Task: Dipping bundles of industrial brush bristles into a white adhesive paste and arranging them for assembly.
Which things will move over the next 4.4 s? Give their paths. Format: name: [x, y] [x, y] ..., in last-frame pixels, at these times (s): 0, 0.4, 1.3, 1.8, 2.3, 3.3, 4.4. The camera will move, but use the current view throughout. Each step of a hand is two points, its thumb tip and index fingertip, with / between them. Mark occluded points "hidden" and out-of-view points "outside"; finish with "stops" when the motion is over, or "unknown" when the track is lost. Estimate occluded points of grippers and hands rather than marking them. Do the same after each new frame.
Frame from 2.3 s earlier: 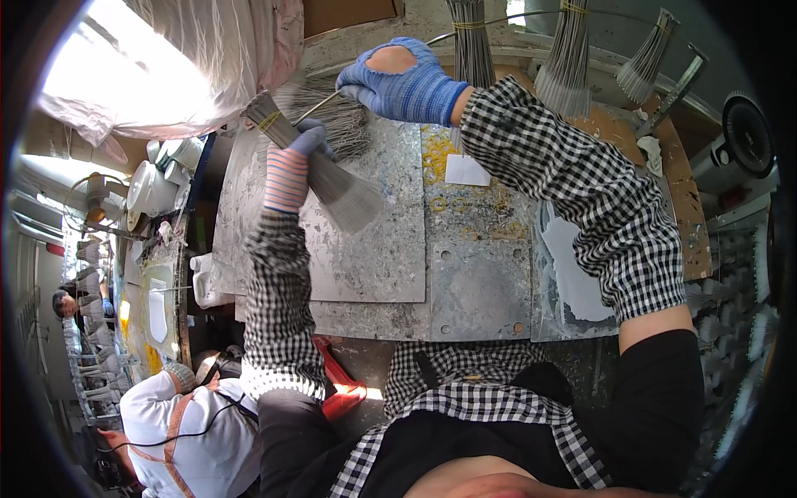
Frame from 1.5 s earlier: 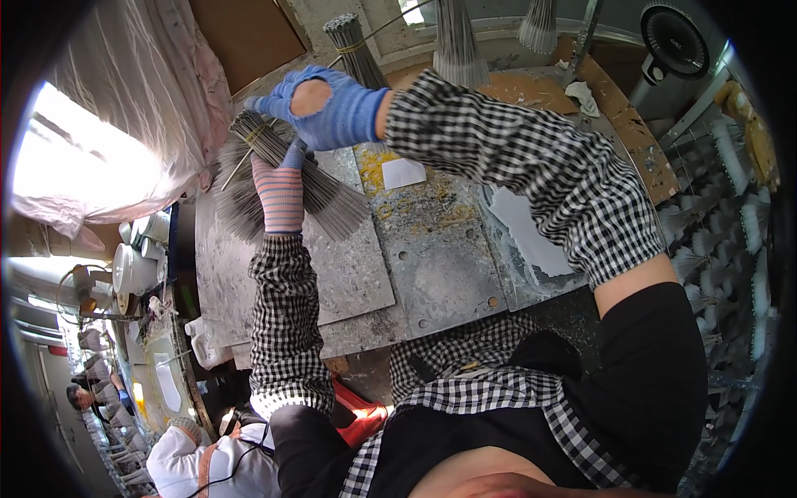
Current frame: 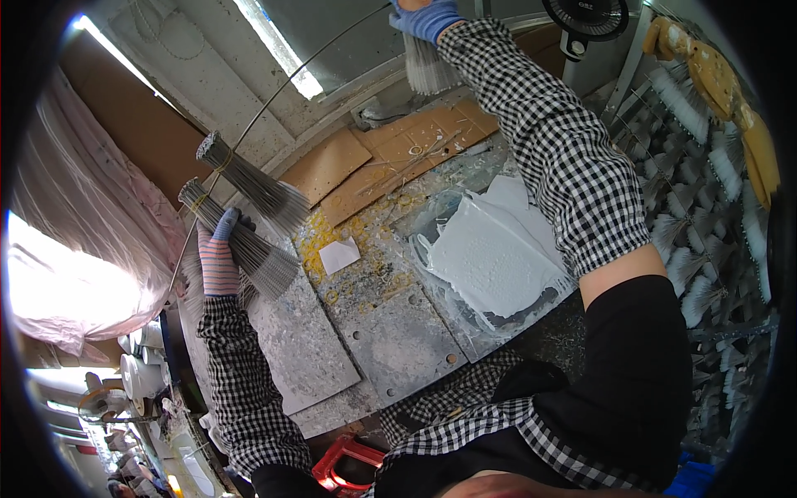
banded gray bristle bundle: [239, 242] [236, 241] [302, 156] [267, 169] stops
banded gray bristle bundle: [253, 183] [253, 183] [383, 83] [337, 135] stops
gray bristle bundle: hidden hidden hidden [228, 296] [253, 335] [270, 345] [347, 355]
left hand: [234, 210]/[227, 208] [229, 203]/[227, 201] [312, 104]/[289, 93] [256, 307]/[227, 271] [258, 340]/[251, 328] [272, 360]/[267, 331] [387, 345]/[377, 317]
right hand: [398, 14]/outside [267, 123]/[227, 107] [357, 50]/[342, 28] [296, 239]/[274, 235] [265, 308]/[260, 303] [259, 315]/[252, 314] [325, 400]/[289, 371]

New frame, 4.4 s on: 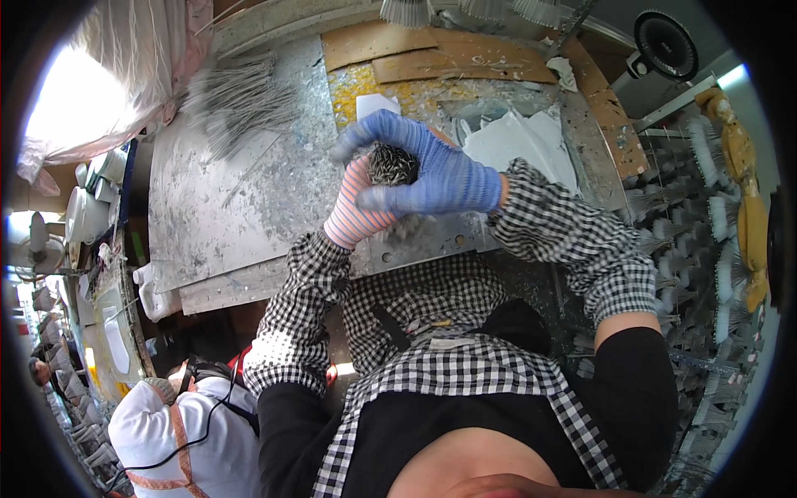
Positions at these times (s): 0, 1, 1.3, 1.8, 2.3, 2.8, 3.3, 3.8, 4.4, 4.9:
gray bristle bundle: [395, 174] [411, 233] [418, 259] [409, 252] [409, 279] [403, 255] [413, 258] [412, 266] [417, 193] [406, 181]
left hand: [423, 196]/[424, 161] [414, 246]/[402, 194] [413, 251]/[400, 207] [426, 308]/[420, 292] [333, 332]/[333, 322] [419, 304]/[419, 296] [448, 323]/[438, 296] [451, 336]/[432, 296] [466, 208]/[454, 173] [410, 168]/[421, 145]
right hand: [365, 207]/[339, 143] [400, 251]/[393, 206] [413, 251]/[407, 197] [430, 312]/[422, 295] [495, 281]/[492, 255] [419, 311]/[419, 297] [424, 319]/[416, 299] [437, 325]/[425, 294] [447, 198]/[427, 160] [332, 282]/[262, 205]

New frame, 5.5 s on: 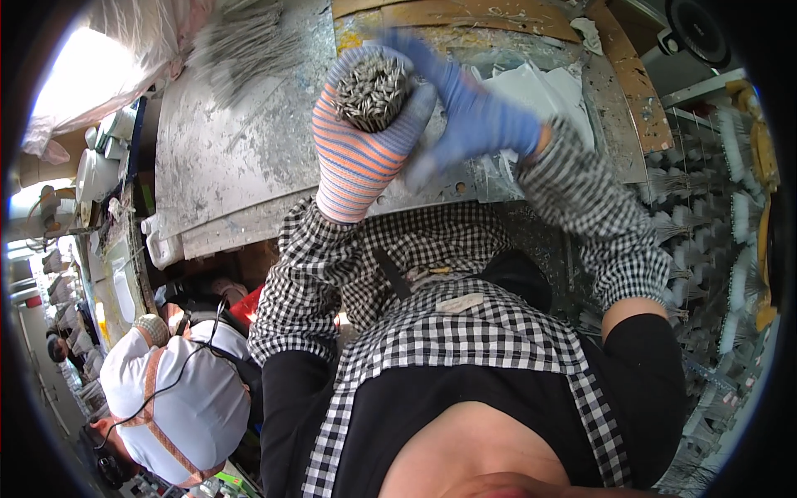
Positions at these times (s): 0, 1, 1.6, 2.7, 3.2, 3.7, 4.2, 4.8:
gray bristle bundle: [372, 95] hidden hidden [528, 105] [524, 104] [525, 104] [519, 118] [513, 119]
left hand: [434, 102]/[406, 64] [499, 118]/[528, 61] [441, 110]/[458, 91] [566, 76]/[560, 70] [548, 84]/[546, 72] [554, 79]/[548, 73] [562, 82]/[562, 76] [570, 84]/[570, 79]
right hand: [403, 176]/[369, 40] [423, 106]/[389, 128] [390, 152]/[391, 119] [514, 105]/[523, 89] [508, 102]/[513, 84] [505, 99]/[511, 85] [507, 109]/[522, 88] [500, 109]/[517, 84]

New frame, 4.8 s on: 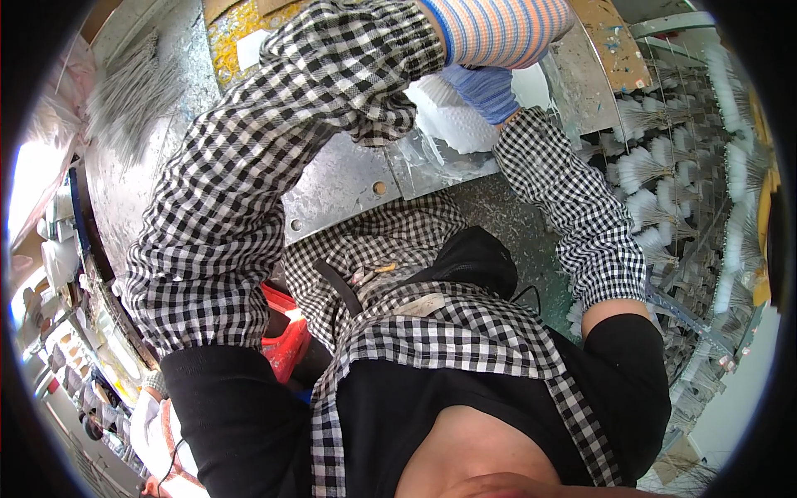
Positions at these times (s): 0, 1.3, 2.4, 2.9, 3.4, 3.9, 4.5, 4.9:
gray bristle bundle: [442, 85] [215, 165] [202, 149] [254, 76] [248, 177] [324, 124] [281, 166] [250, 290]
left hand: [511, 34]/[511, 25] [258, 163]/[256, 158] [196, 116]/[199, 118] [266, 127]/[246, 117] [343, 150]/[266, 108] [290, 147]/[323, 110] [282, 175]/[295, 161] [235, 306]/[241, 280]
right hand: [429, 69]/[447, 35] [265, 87]/[264, 82] [139, 97]/[123, 65] [210, 3]/[201, 27] [138, 176]/[66, 189] [438, 412]/[490, 414] [470, 445]/[492, 436] [378, 337]/[378, 337]

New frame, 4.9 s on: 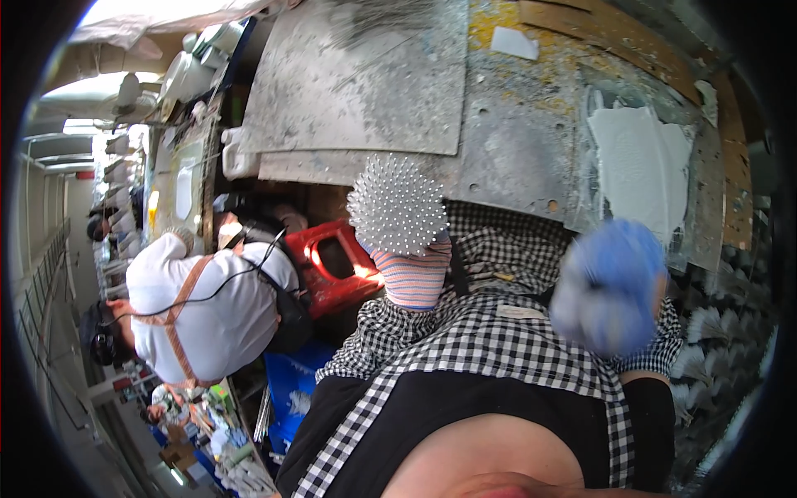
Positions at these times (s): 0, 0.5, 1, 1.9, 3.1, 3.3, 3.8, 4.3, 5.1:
gray bristle bundle: [397, 208] [383, 234] [389, 230] [448, 169] [498, 188] [490, 193] [498, 204] [497, 205] [561, 165]
thin metal spreading rod: [670, 205] [670, 205] [670, 205] [652, 206] [629, 206] [639, 209] [633, 208] [591, 197] [650, 212]
left hand: [373, 211]/[395, 195] [356, 247]/[378, 231] [359, 244]/[377, 221] [440, 168]/[454, 132] [504, 199]/[507, 152] [495, 201]/[494, 149] [509, 219]/[507, 167] [507, 219]/[504, 165] [552, 156]/[568, 92]
right hand: [557, 277]/[565, 273] [485, 185]/[492, 180] [487, 189]/[492, 182] [651, 295]/[643, 297] [628, 301]/[627, 297] [633, 301]/[632, 297] [626, 300]/[624, 298] [601, 299]/[600, 296] [646, 293]/[643, 291]

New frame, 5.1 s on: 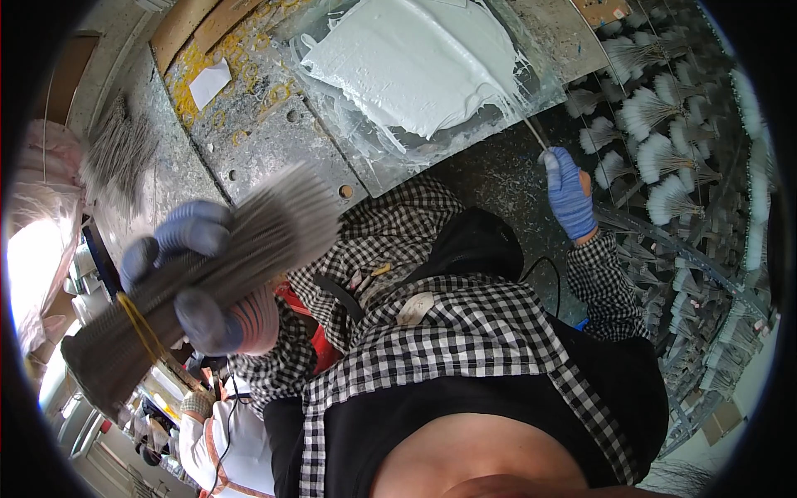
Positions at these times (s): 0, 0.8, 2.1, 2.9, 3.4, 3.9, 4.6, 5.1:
gray bristle bundle: [205, 284] [426, 46] [421, 75] [437, 113] [264, 127] [302, 139] [312, 157] [317, 80]
left hand: [190, 292]/[141, 233] outside [519, 15]/[464, 13] [344, 105]/[377, 109] [323, 152]/[311, 133] [340, 153]/[325, 123] [281, 144]/[313, 105] [335, 57]/[341, 39]
right hand: [551, 157]/[549, 155] [407, 59]/[401, 11] [399, 79]/[409, 39] [389, 77]/[380, 54] [367, 236]/[336, 244] [324, 196]/[300, 116] [317, 160]/[263, 208] [371, 125]/[378, 87]

